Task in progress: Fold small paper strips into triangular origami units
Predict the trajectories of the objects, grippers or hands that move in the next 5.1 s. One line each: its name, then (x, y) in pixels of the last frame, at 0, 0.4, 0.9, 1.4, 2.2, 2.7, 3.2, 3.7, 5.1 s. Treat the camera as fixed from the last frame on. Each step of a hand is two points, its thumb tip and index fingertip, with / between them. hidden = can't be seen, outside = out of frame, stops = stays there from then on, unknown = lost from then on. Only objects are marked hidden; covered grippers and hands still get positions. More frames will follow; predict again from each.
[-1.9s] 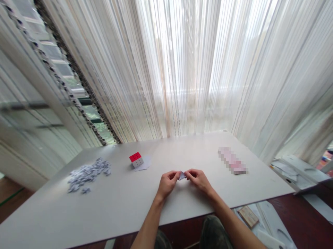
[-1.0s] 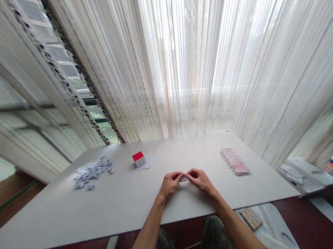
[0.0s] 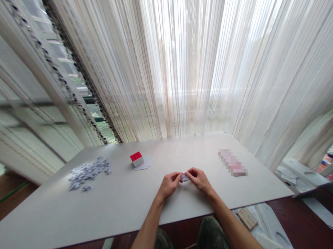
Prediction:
small folded white paper: (185, 178) (185, 177) (182, 175) (184, 175) (183, 173) (183, 174) (183, 173) (183, 174) (182, 169)

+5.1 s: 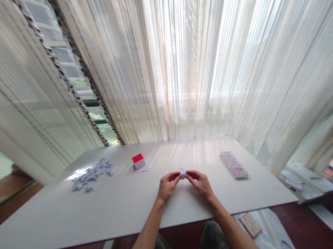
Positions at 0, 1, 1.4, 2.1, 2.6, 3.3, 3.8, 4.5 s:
small folded white paper: (183, 173) (182, 176) (182, 174) (183, 177) stops
left hand: (182, 178)/(181, 173) (182, 179)/(183, 174) (182, 179)/(183, 174) (182, 179)/(183, 175) (182, 178)/(183, 174) (183, 180)/(185, 178) (184, 181)/(185, 180) (183, 178)/(184, 176)

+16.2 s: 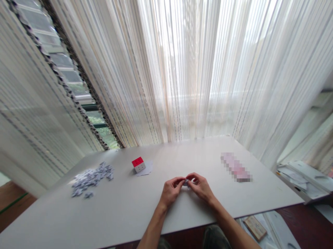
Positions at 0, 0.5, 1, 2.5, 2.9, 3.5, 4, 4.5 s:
left hand: (185, 182)/(186, 178) (183, 181)/(186, 178) (184, 182)/(186, 178) (185, 182)/(186, 179) (185, 180)/(187, 179) (184, 180)/(187, 180) (180, 177)/(181, 177) (180, 178)/(180, 175)

